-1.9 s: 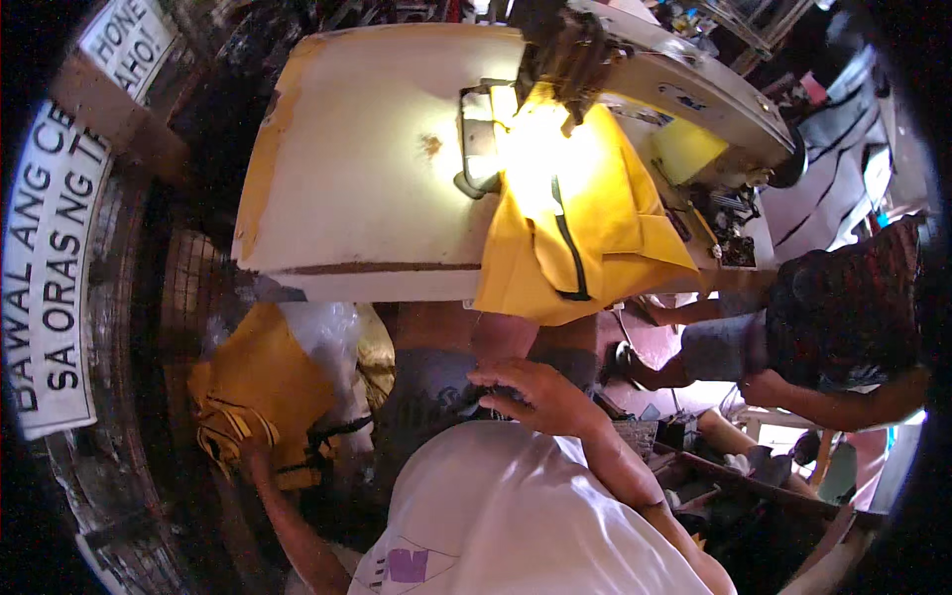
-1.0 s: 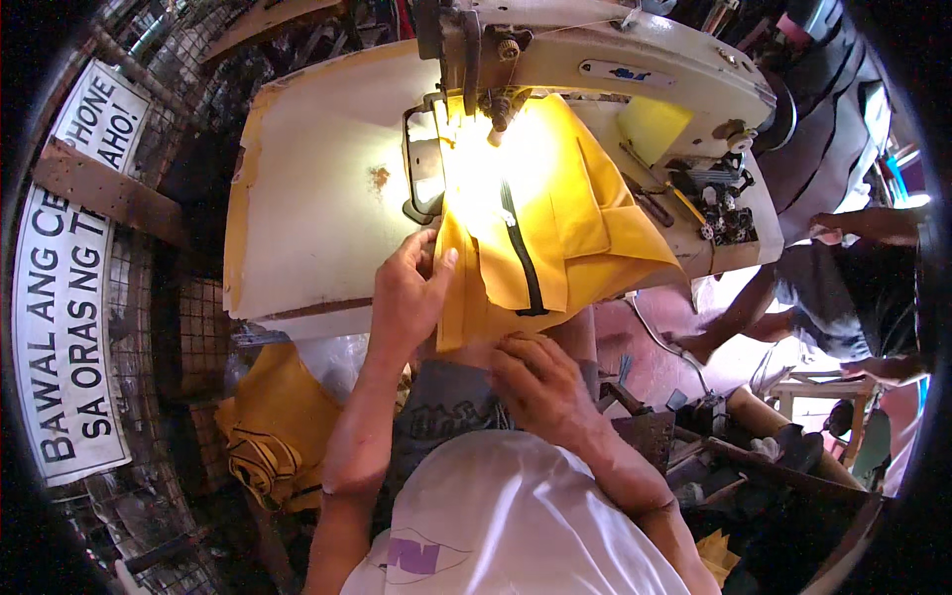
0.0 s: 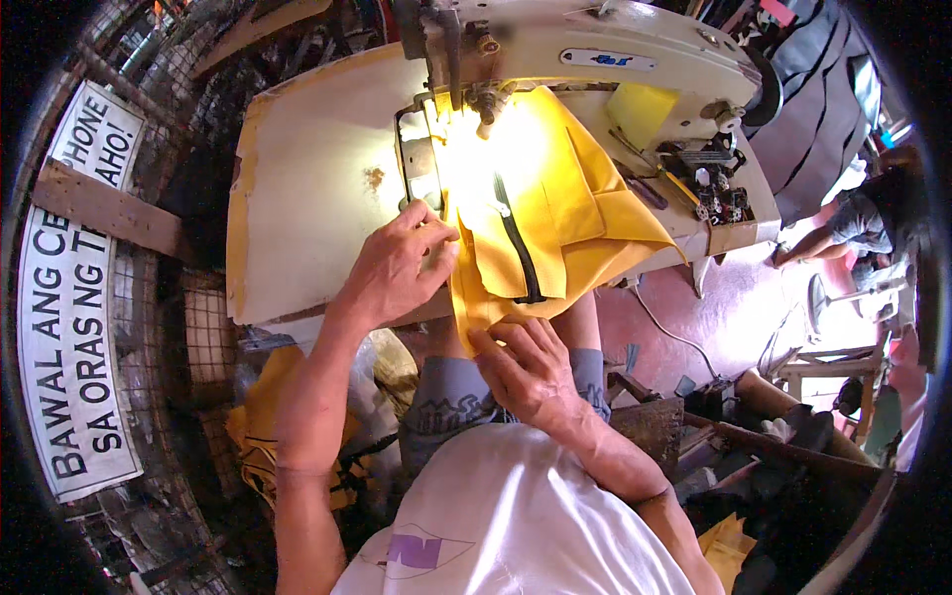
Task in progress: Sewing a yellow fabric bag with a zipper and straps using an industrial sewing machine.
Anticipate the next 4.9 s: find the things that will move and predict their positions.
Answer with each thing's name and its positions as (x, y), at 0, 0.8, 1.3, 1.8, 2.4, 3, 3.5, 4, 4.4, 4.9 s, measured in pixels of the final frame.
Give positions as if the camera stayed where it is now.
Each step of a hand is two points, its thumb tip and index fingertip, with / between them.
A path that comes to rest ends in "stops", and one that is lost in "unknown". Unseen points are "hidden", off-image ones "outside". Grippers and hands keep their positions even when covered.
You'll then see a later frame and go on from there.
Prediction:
yellow fabric bag with black zipper: (538, 211) (533, 209) (532, 206) (532, 204) (550, 180) (557, 164) (545, 176) (552, 192) (540, 207) (532, 206)
left hand: (447, 248)/(456, 238) (485, 274)/(472, 249) (489, 284)/(482, 263) (483, 291)/(480, 261) (467, 243)/(448, 220) (580, 273)/(560, 221) (541, 263)/(504, 220) (599, 306)/(604, 282) (532, 450)/(565, 429) (468, 304)/(467, 289)
right hand: (489, 360)/(481, 333) (520, 244)/(510, 218) (514, 258)/(487, 237) (515, 273)/(493, 236) (540, 220)/(536, 208) (546, 199)/(548, 181) (528, 222)/(534, 198) (528, 287)/(494, 248) (514, 298)/(497, 250) (511, 319)/(492, 251)

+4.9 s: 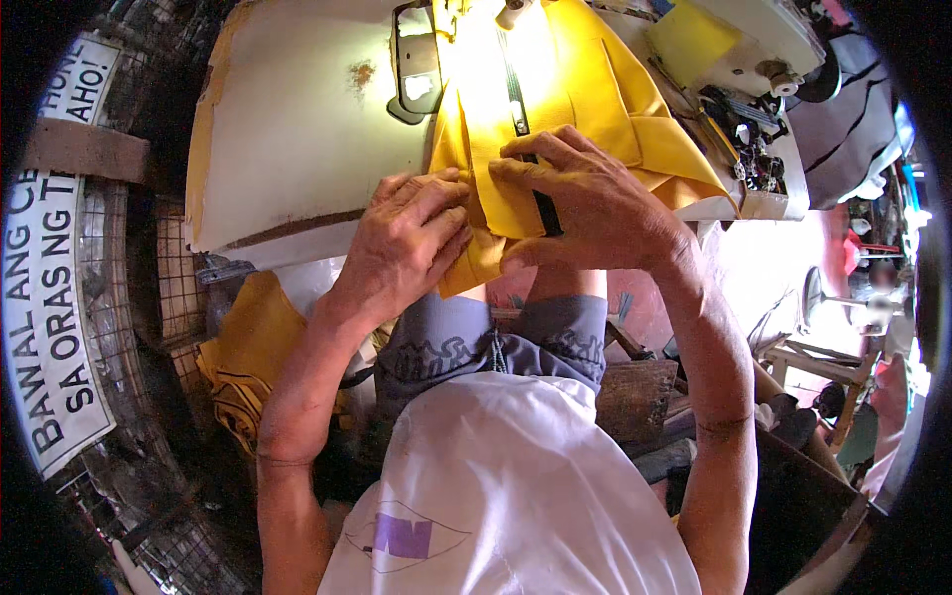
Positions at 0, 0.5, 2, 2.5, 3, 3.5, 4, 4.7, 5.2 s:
left hand: (464, 231)/(464, 211) (476, 235)/(480, 193) (467, 225)/(484, 196) (426, 141)/(441, 144) (444, 150)/(436, 157) (457, 174)/(450, 154) (470, 167)/(461, 168) (465, 179)/(464, 153) (468, 180)/(467, 156)
right hand: (516, 254)/(500, 167) (560, 171)/(534, 131) (505, 225)/(501, 167) (495, 242)/(496, 171) (485, 273)/(487, 186) (504, 232)/(497, 191) (508, 245)/(491, 194) (519, 232)/(504, 179) (515, 222)/(499, 180)

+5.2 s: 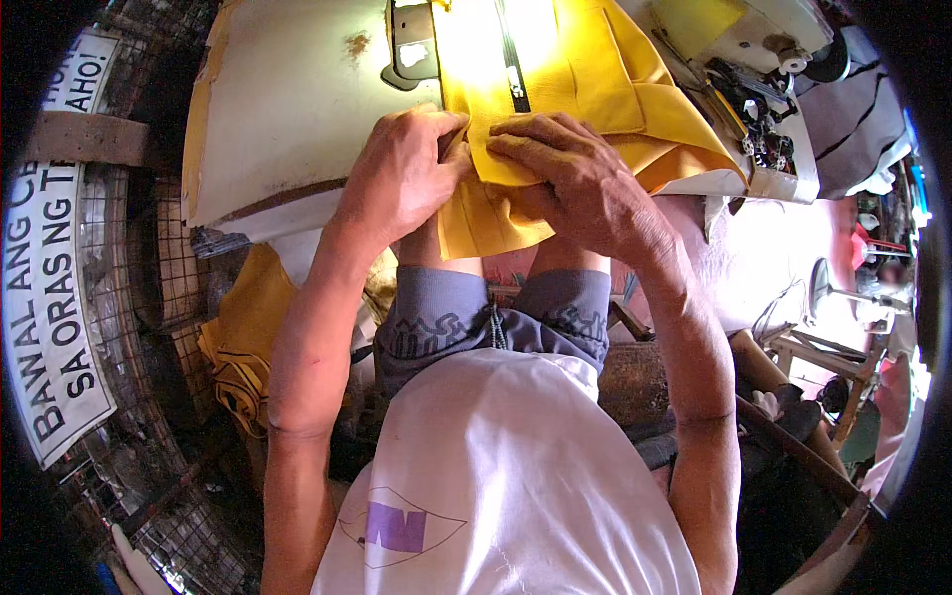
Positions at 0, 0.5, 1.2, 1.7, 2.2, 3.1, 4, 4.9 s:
yellow fabric bag with black zipper: (556, 97) (558, 100) (560, 87) (559, 82) (555, 85) (556, 71) (546, 56) (540, 41)
left hand: (462, 146)/(462, 123) (473, 143)/(456, 144) (449, 84)/(446, 55) (457, 91)/(458, 66) (464, 104)/(456, 70) (458, 105)/(450, 67) (443, 80)/(451, 54) (438, 73)/(452, 46)
right hand: (510, 188)/(493, 145) (523, 195)/(502, 149) (511, 215)/(477, 134) (515, 223)/(477, 128) (505, 197)/(483, 138) (495, 177)/(473, 119) (496, 172)/(466, 88) (481, 142)/(466, 59)

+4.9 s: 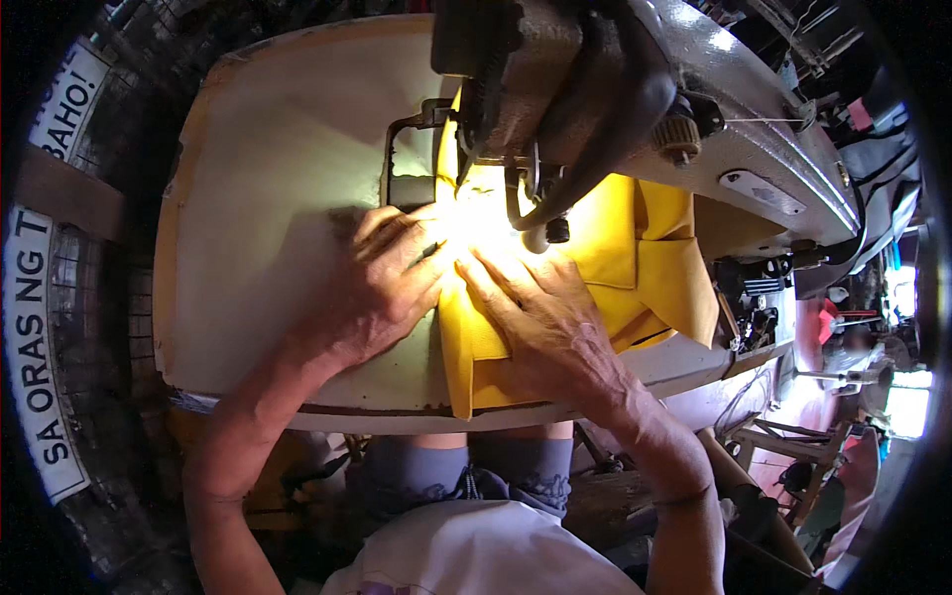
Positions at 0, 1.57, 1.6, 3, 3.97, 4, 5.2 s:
left hand: (440, 281)/(460, 249) (421, 337)/(445, 294) (421, 337)/(447, 295) (453, 335)/(445, 291) (439, 257)/(470, 252) (441, 261)/(473, 258) (448, 303)/(455, 290)
right hand: (476, 364)/(472, 267) (530, 284)/(530, 280) (535, 277)/(533, 277) (502, 360)/(494, 318) (491, 385)/(487, 341) (490, 386)/(487, 342) (436, 347)/(470, 322)

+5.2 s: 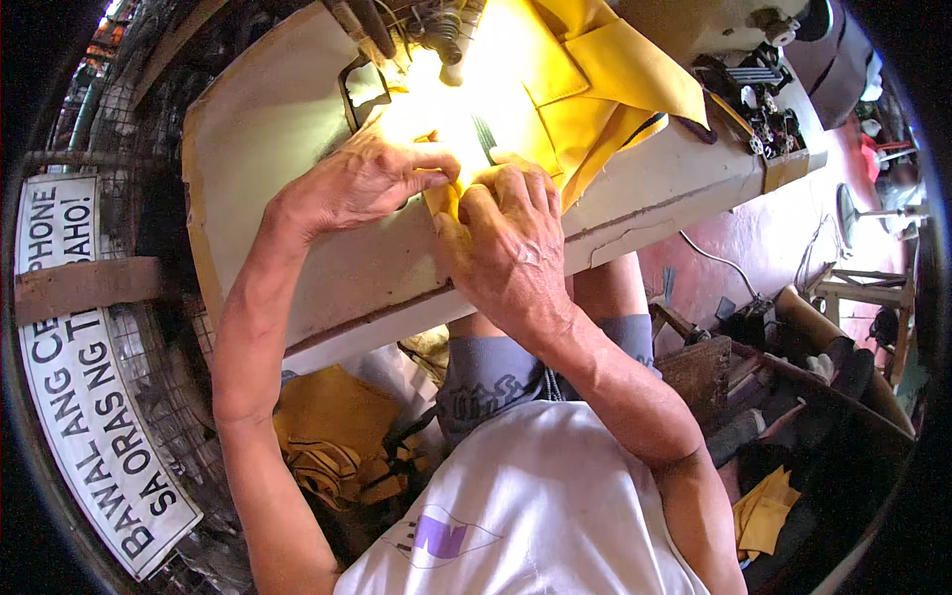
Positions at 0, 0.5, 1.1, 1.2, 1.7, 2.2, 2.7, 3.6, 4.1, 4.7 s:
left hand: (439, 186)/(444, 175) (444, 195)/(451, 176) (464, 244)/(454, 187) (458, 240)/(448, 186) (455, 243)/(449, 201) (452, 236)/(450, 197) (453, 233)/(452, 196) (455, 248)/(446, 204) (435, 183)/(428, 153) (444, 188)/(431, 168)
right hand: (439, 226)/(463, 193) (455, 222)/(476, 207) (499, 214)/(491, 194) (499, 214)/(491, 193) (498, 233)/(488, 204) (509, 262)/(487, 236) (510, 266)/(486, 228) (524, 270)/(493, 234) (527, 279)/(495, 235) (515, 262)/(494, 232)

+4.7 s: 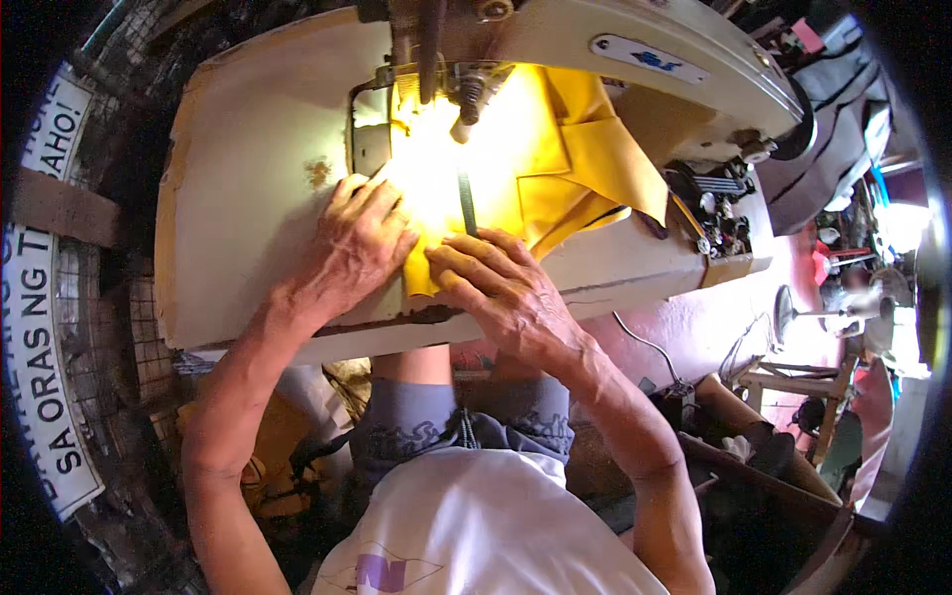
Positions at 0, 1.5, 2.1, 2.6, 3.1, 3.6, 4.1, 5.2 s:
yellow fabric bag with black zipper: (513, 171) (520, 167) (520, 161) (512, 158) (510, 157) (507, 151) (506, 146) (517, 139)
left hand: (414, 228)/(408, 206) (426, 243)/(414, 199) (428, 249)/(423, 190) (429, 244)/(421, 190) (419, 228)/(418, 184) (414, 211)/(413, 170) (400, 199)/(408, 166) (404, 227)/(398, 208)
right hand: (462, 311)/(450, 280) (617, 207)/(623, 195) (454, 218)/(434, 183) (457, 209)/(440, 173) (453, 251)/(436, 205) (455, 221)/(438, 186) (452, 197)/(439, 171) (432, 216)/(426, 200)

